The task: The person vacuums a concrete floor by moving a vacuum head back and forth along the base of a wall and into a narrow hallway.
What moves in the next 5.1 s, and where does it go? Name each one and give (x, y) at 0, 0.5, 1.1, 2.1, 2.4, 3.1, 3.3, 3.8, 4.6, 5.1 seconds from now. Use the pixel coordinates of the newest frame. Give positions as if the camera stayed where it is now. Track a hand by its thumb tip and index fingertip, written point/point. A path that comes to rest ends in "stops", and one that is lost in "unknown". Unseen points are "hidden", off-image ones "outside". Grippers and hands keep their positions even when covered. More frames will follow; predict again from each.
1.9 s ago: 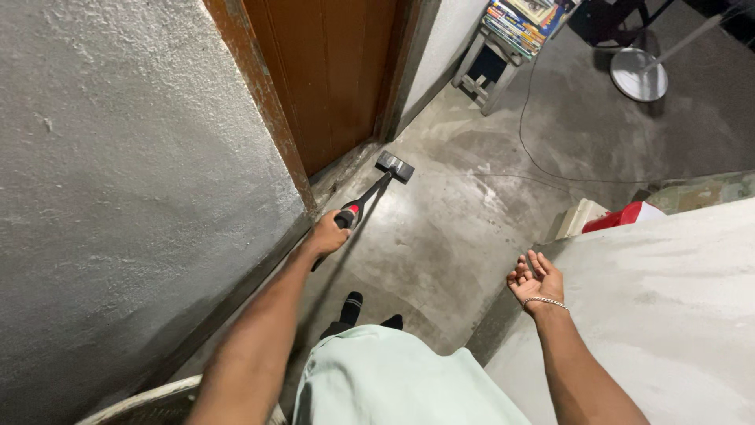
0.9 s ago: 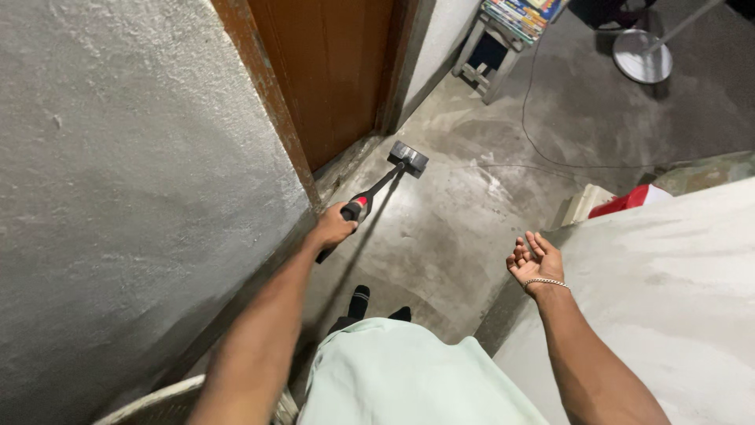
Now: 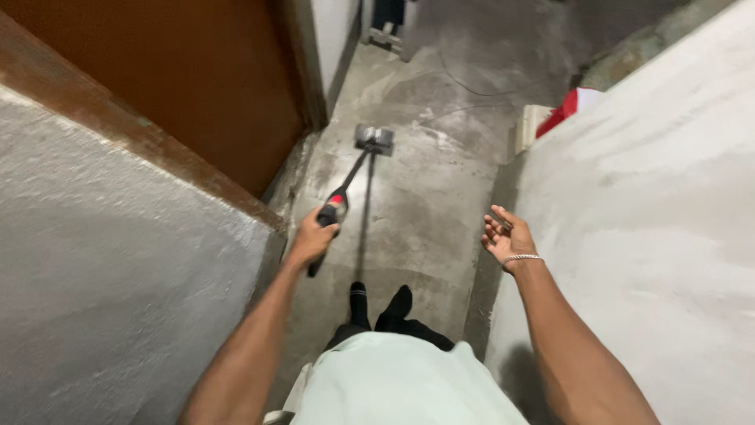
black stick vacuum cleaner: (342, 192) (391, 155) (376, 184) (396, 210) (406, 213) (419, 207) (420, 210) (418, 202) (408, 218) (367, 223)
white plastic chair: (289, 407) (289, 407) (289, 407) outside outside outside outside outside outside hidden
left hand: (336, 226)/(330, 211) (415, 185)/(394, 161) (346, 290)/(318, 276) (276, 413)/(260, 388) outside/(257, 411) outside outside (280, 377)/(264, 363) (345, 261)/(336, 244) (373, 210)/(374, 225)
right hand: (502, 208)/(496, 208) (396, 153)/(391, 165) (377, 174)/(377, 179) (413, 202)/(411, 200) (423, 206)/(423, 207) (437, 201)/(436, 200) (434, 204)/(435, 204) (434, 194)/(434, 194) (416, 221)/(416, 222) (390, 195)/(369, 214)

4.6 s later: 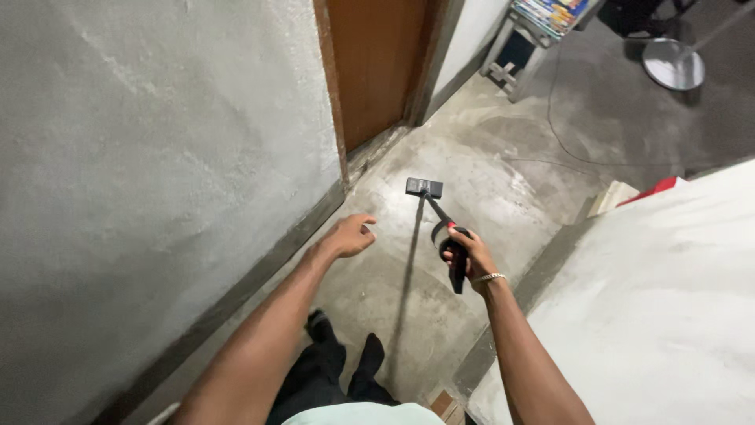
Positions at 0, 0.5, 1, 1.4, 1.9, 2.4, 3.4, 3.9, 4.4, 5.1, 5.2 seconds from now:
black stick vacuum cleaner: (447, 226) (408, 213) (408, 191) (445, 159) (454, 176) (467, 165) (435, 207) (453, 194) (481, 206) (522, 177) (516, 176)
left hand: (374, 236)/(372, 221) (420, 202)/(413, 220) (426, 219)/(410, 199) (448, 175)/(441, 167) (456, 205)/(442, 185) (458, 185)/(455, 169) (430, 227)/(426, 206) (451, 214)/(446, 196) (469, 225)/(467, 213) (510, 192)/(510, 183) (504, 189)/(503, 176)
right hand: (453, 230)/(453, 234) (440, 194)/(413, 207) (477, 206)/(455, 210) (504, 236)/(497, 239) (545, 277)/(538, 278) (549, 261)/(544, 262) (533, 336)/(530, 334) (535, 315)/(532, 315) (576, 308)/(571, 306) (584, 291)/(580, 289) (587, 287)/(580, 286)

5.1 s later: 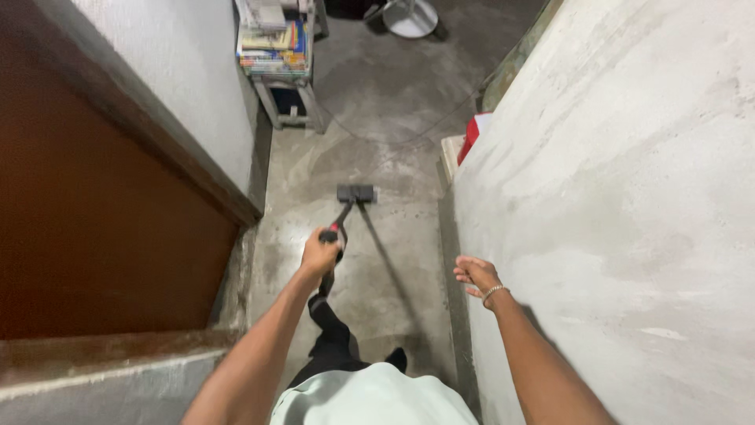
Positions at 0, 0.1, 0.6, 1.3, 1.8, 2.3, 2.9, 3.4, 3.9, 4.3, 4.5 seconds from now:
black stick vacuum cleaner: (337, 224) (332, 228) (332, 194) (338, 209) (321, 234) (296, 257) (277, 287) (272, 287) (266, 291) (282, 283) (289, 274)
left hand: (340, 245)/(334, 236) (332, 249)/(323, 236) (330, 215)/(325, 200) (338, 223)/(331, 205) (316, 255)/(311, 239) (293, 283)/(284, 259) (275, 315)/(270, 296) (268, 317)/(258, 290) (264, 320)/(257, 294) (281, 310)/(278, 292) (289, 302)/(285, 286)
right hand: (459, 263)/(457, 261) (459, 258)/(456, 257) (450, 234)/(447, 233) (457, 247)/(454, 246) (446, 260)/(443, 259) (427, 276)/(425, 274) (423, 319)/(421, 315) (425, 317)/(423, 311) (426, 317)/(424, 310) (439, 308)/(437, 301) (438, 307)/(435, 301)

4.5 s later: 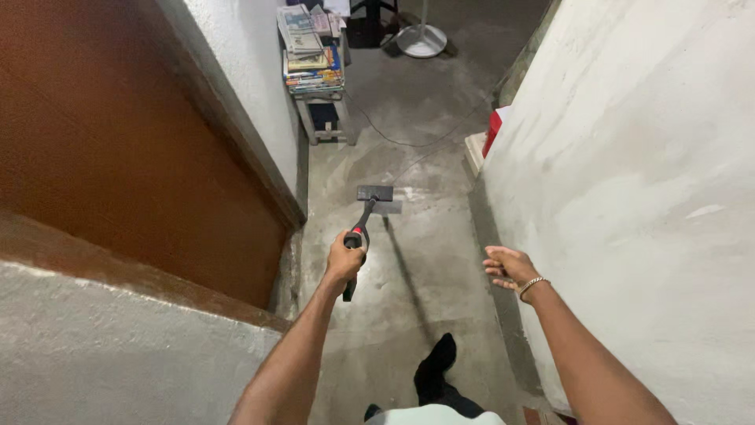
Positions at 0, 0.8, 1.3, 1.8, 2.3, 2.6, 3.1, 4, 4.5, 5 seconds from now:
black stick vacuum cleaner: (360, 228) (389, 206) (374, 202) (361, 217) (371, 221) (369, 220) (380, 217) (391, 210) (378, 254) (375, 258)
left hand: (361, 250)/(355, 239) (393, 232)/(380, 218) (378, 225)/(364, 210) (369, 242)/(359, 229) (379, 243)/(367, 227) (378, 248)/(366, 231) (388, 234)/(379, 231) (399, 227)/(388, 219) (385, 279)/(376, 267) (373, 284)/(368, 265)
right hand: (490, 252)/(486, 251) (493, 201)/(493, 195) (722, 71)/(716, 47) outside outside (533, 154)/(524, 153) (484, 233)/(480, 231) (497, 243)/(494, 237) (487, 275)/(486, 267) (471, 307)/(480, 299)

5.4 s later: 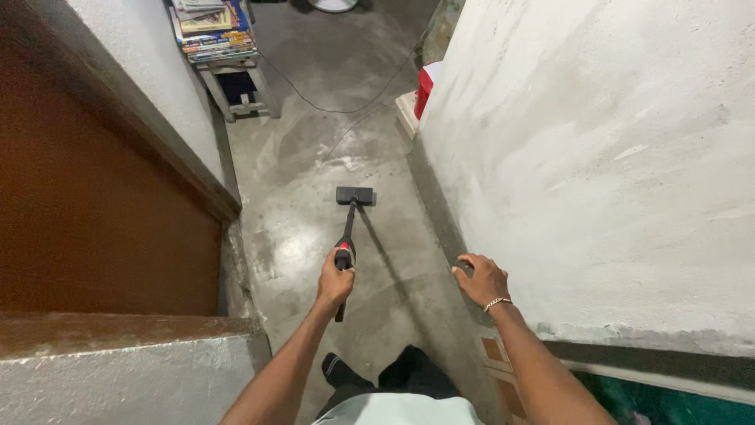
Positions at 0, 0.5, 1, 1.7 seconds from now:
black stick vacuum cleaner: (346, 241) (363, 215) (381, 167) (389, 146)
left hand: (350, 270)/(336, 248) (363, 239)/(355, 221) (382, 193)/(375, 173) (388, 168)/(382, 151)
right hand: (455, 271)/(461, 261) (461, 245)/(464, 237) (463, 211)/(463, 205) (465, 198)/(466, 191)

